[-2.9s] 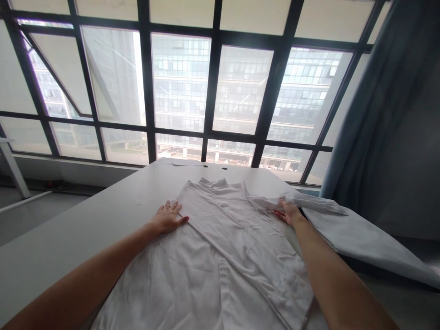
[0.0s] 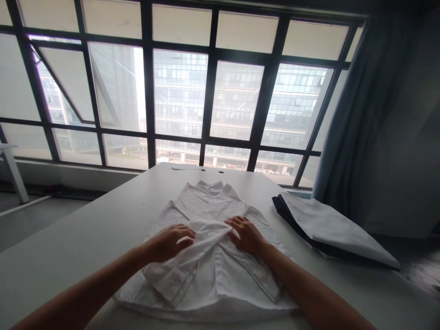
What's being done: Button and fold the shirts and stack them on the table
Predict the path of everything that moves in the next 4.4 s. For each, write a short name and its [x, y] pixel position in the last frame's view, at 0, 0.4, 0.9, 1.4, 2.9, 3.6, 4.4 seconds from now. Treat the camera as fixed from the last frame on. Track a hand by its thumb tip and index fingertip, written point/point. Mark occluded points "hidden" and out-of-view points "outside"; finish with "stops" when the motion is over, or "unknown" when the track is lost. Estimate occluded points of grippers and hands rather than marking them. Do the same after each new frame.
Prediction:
left hand: [193, 242]/[197, 241] [198, 280]/[211, 265] [211, 276]/[222, 250] [212, 277]/[222, 249] [192, 209]/[192, 203] [200, 197]/[198, 193] [186, 218]/[183, 207]
right hand: [229, 232]/[224, 223] [228, 238]/[227, 231] [226, 227]/[226, 216] [230, 208]/[231, 201] [239, 194]/[241, 194] [227, 200]/[230, 196] [239, 225]/[243, 216]

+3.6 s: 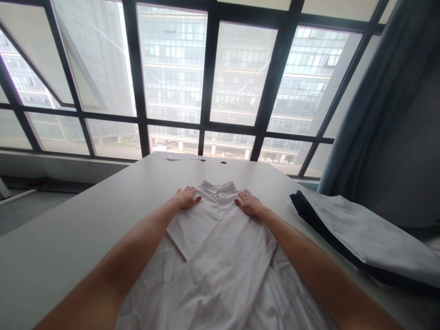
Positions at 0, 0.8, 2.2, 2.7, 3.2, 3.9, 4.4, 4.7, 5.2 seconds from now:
white button-up shirt: [216, 249] [221, 256] [220, 238] [221, 222] [226, 228] [245, 233] [238, 235] [232, 238] [232, 246]
left hand: [201, 197]/[198, 191] [183, 230]/[179, 212] [184, 236]/[184, 220] [167, 233]/[159, 222] [152, 252]/[145, 253] [220, 268]/[219, 272] [210, 279]/[213, 252] [212, 286]/[215, 254] [217, 288]/[222, 268]
right hand: [235, 200]/[237, 193] [254, 236]/[256, 222] [259, 231]/[262, 219] [275, 234]/[285, 227] [299, 254]/[296, 250] [303, 254]/[294, 248] [280, 244]/[273, 229] [249, 261]/[242, 239] [244, 274]/[237, 247]

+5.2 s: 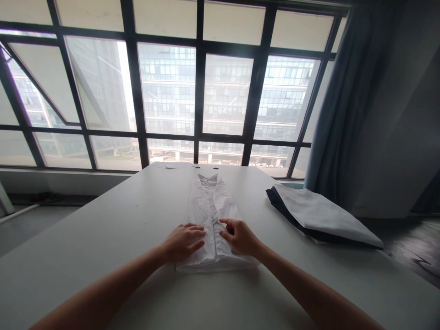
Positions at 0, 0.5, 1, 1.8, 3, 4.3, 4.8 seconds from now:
white button-up shirt: [214, 218] [214, 219] [215, 226] [213, 239] [218, 238] [204, 227] [216, 234]
left hand: [204, 242]/[208, 234] [205, 249]/[208, 230] [205, 251]/[207, 242] [207, 288]/[219, 273] [207, 285]/[222, 265] [190, 221]/[189, 213] [191, 208]/[193, 207]
right hand: [220, 231]/[218, 220] [222, 233]/[221, 218] [224, 258]/[219, 234] [222, 246]/[213, 240] [249, 197]/[251, 197] [219, 234]/[216, 225] [204, 268]/[197, 247]

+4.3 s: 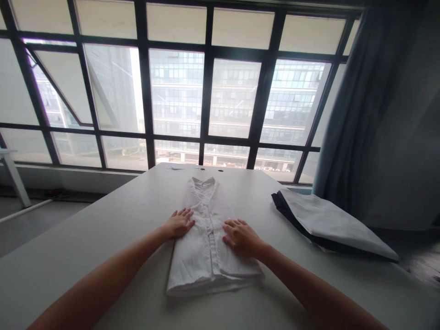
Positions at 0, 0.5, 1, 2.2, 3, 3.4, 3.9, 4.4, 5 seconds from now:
white button-up shirt: [208, 229] [220, 237] [224, 233] [221, 239] [220, 239] stops
left hand: [195, 222]/[194, 214] [196, 210]/[198, 209] [191, 195]/[182, 201] [182, 201]/[178, 196] [190, 202]/[185, 195] [207, 223]/[201, 212] [207, 213]/[204, 203] [188, 216]/[190, 216] [186, 250]/[199, 237]
right hand: [223, 237]/[221, 227] [207, 269]/[202, 248] [208, 270]/[204, 248] [211, 301]/[207, 267] [217, 312]/[197, 258] [211, 309]/[196, 255] [224, 241]/[218, 229] [248, 231]/[238, 224] [245, 242]/[240, 235]

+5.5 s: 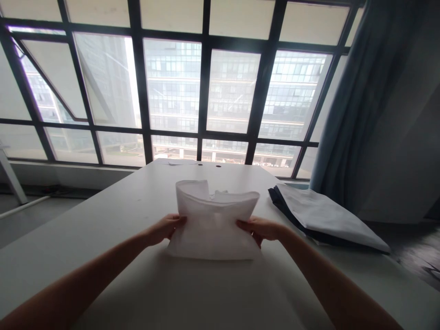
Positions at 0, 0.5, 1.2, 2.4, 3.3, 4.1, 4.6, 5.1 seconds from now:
white button-up shirt: [213, 223] [213, 229] [215, 219] [214, 223] [212, 221] [213, 221] [211, 220] [209, 233]
left hand: [189, 219]/[191, 224] [197, 212]/[191, 215] [196, 200]/[193, 202] unknown
right hand: [234, 228]/[244, 239] [233, 222]/[240, 226] [240, 208]/[240, 211] [247, 247]/[248, 227] [218, 236]/[219, 222] [213, 246]/[218, 224] [228, 239]/[232, 223] [209, 260]/[213, 255]

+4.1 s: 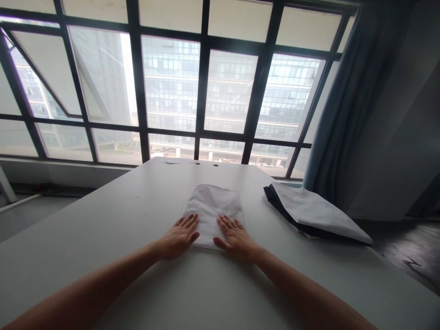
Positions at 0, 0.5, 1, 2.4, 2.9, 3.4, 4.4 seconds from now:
white button-up shirt: [212, 216] [209, 216] [209, 227] [222, 238] [221, 239] [219, 239] [209, 215]
left hand: [200, 234]/[200, 220] [182, 217]/[180, 207] [202, 229]/[202, 218] [200, 235]/[198, 220] [201, 234]/[198, 219] [201, 234]/[198, 218] [190, 229]/[194, 223]
right hand: [212, 239]/[217, 219] [226, 233]/[229, 218] [209, 250]/[212, 247] [202, 215]/[201, 208] [226, 199]/[227, 193] [227, 221]/[226, 212] [232, 205]/[236, 207]

